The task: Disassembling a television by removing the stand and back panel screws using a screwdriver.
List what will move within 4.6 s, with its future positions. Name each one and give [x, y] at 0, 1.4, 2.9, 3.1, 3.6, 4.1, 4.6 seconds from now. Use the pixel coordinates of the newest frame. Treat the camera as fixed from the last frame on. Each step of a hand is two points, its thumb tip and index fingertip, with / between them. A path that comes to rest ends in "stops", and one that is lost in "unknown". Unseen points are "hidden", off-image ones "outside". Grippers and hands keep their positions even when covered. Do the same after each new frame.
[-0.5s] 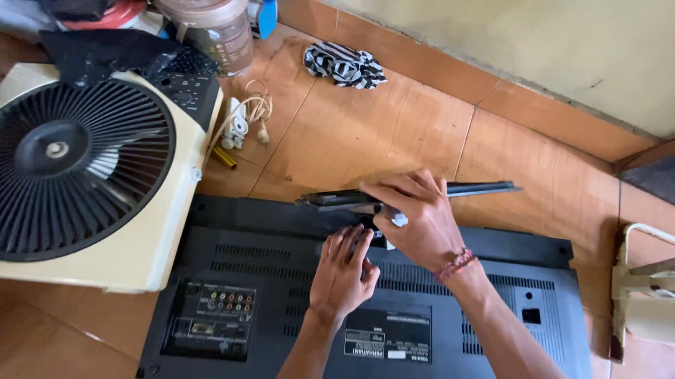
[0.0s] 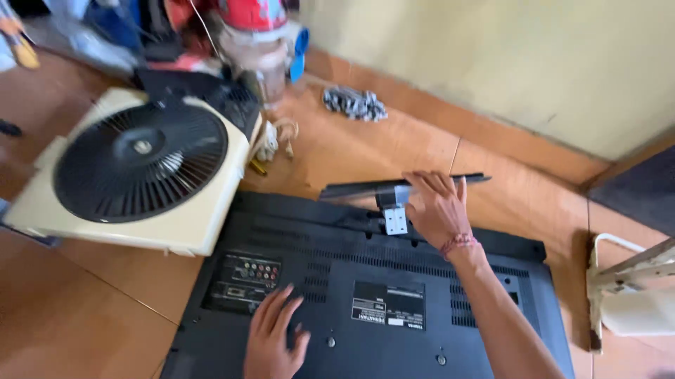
black Toshiba television with stand: [373, 332] [373, 305] [376, 273] [377, 266] [379, 252] [380, 238] [382, 230]
left hand: [298, 323]/[299, 296] [207, 358]/[189, 326] outside/[351, 337] outside/[353, 329] [347, 367]/[355, 309] [348, 344]/[356, 289] [354, 335]/[347, 281]
right hand: [409, 205]/[404, 174] [358, 320]/[365, 276] outside/[348, 339] outside/[349, 331] [356, 378]/[354, 310] [358, 356]/[356, 290] [363, 350]/[357, 282]

